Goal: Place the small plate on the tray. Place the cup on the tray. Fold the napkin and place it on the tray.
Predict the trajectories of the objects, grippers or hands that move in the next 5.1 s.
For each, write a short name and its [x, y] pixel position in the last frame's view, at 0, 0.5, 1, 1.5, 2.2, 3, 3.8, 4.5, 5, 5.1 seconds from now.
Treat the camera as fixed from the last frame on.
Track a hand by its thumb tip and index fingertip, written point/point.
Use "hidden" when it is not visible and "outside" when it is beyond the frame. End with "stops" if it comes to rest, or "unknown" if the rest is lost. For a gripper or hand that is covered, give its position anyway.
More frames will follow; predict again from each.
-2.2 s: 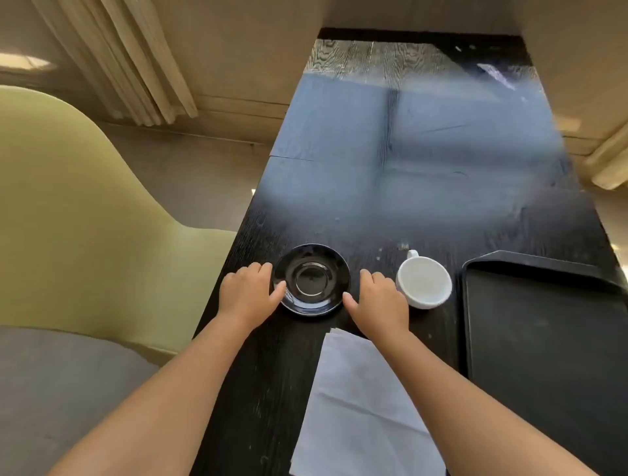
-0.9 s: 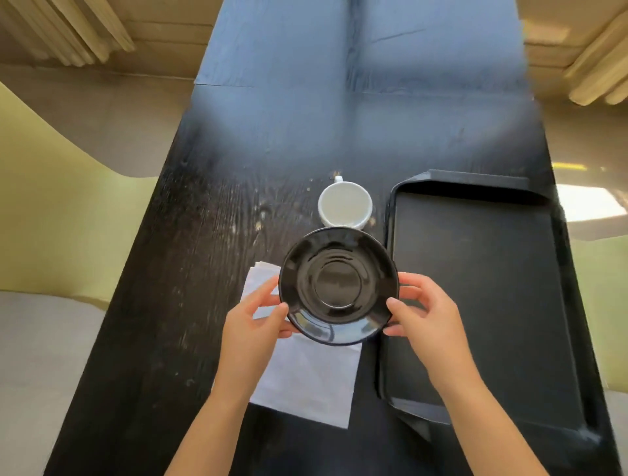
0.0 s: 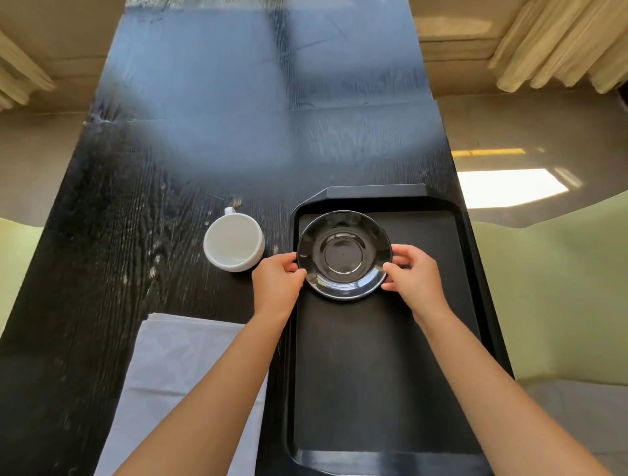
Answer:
white cup: [234, 241] [234, 241] [234, 241] [234, 244] [314, 386] [327, 425] [330, 429] stops
left hand: [301, 271]/[315, 264] [303, 265]/[296, 246] [216, 297]/[208, 255] [223, 277]/[217, 263] [296, 437]/[293, 405] [307, 473]/[304, 439] outside/[280, 433] outside/[149, 438] outside/[122, 463] outside/[124, 459]
right hand: [387, 265]/[387, 247] [391, 256]/[397, 239] [269, 273]/[253, 232] [260, 262]/[266, 250] [345, 410]/[347, 384] [362, 443]/[362, 420] [361, 472]/[357, 416] outside/[232, 465] outside/[236, 474] outside

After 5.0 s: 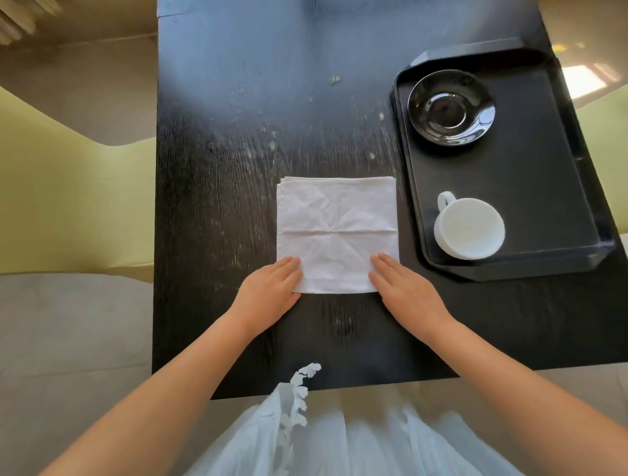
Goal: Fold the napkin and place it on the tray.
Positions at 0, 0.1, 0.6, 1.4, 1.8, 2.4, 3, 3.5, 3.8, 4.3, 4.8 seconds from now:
white cloth napkin: [338, 234] [338, 233] [330, 253] [323, 243] [327, 245] [323, 245] [325, 246] [320, 227] [339, 186] [460, 140] [571, 130]
left hand: [285, 307]/[291, 284] [284, 305]/[291, 282] [273, 286]/[281, 287] [289, 233]/[280, 204] [316, 250]/[314, 222] [285, 253]/[264, 219] [277, 250]/[273, 254] [256, 223]/[243, 208] [259, 181]/[272, 165] [377, 106]/[405, 95] [528, 91]/[539, 82]
right hand: [398, 305]/[383, 283] [397, 296]/[386, 284] [388, 288]/[379, 282] [360, 235]/[359, 206] [335, 253]/[338, 221] [357, 248]/[378, 214] [371, 246]/[380, 240] [383, 218]/[390, 199] [420, 171]/[409, 168] [551, 174]/[545, 148] [606, 176]/[614, 162]

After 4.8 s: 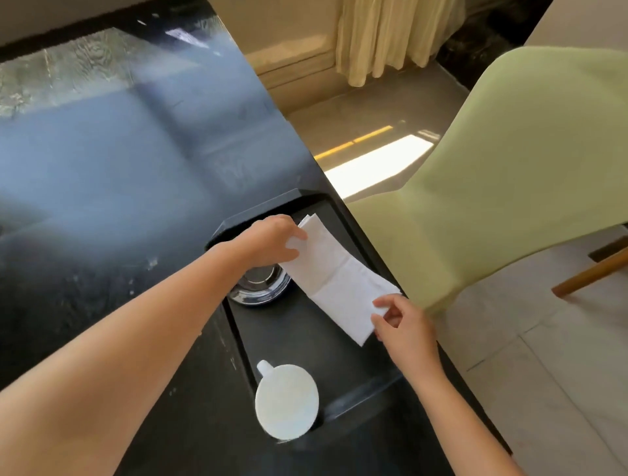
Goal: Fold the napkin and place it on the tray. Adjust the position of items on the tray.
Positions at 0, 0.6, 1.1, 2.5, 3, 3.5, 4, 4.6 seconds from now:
white cup: [286, 400] [286, 400] [286, 400] [286, 400] [288, 401] [287, 388] [287, 347] [290, 349]
white cloth napkin: [337, 278] [354, 278] [348, 279] stops
left hand: [295, 250]/[307, 235] [340, 277]/[337, 235] [350, 299]/[357, 250] [255, 323]/[254, 315] [293, 433]/[284, 406] [286, 428]/[283, 423] [282, 377]/[280, 379] [302, 303]/[297, 276]
right hand: [373, 315]/[373, 303] [371, 337]/[380, 308] [353, 337]/[363, 294] [298, 291]/[295, 289] [317, 379]/[304, 379] [316, 381]/[318, 386] [315, 349]/[317, 347] [347, 325]/[336, 295]

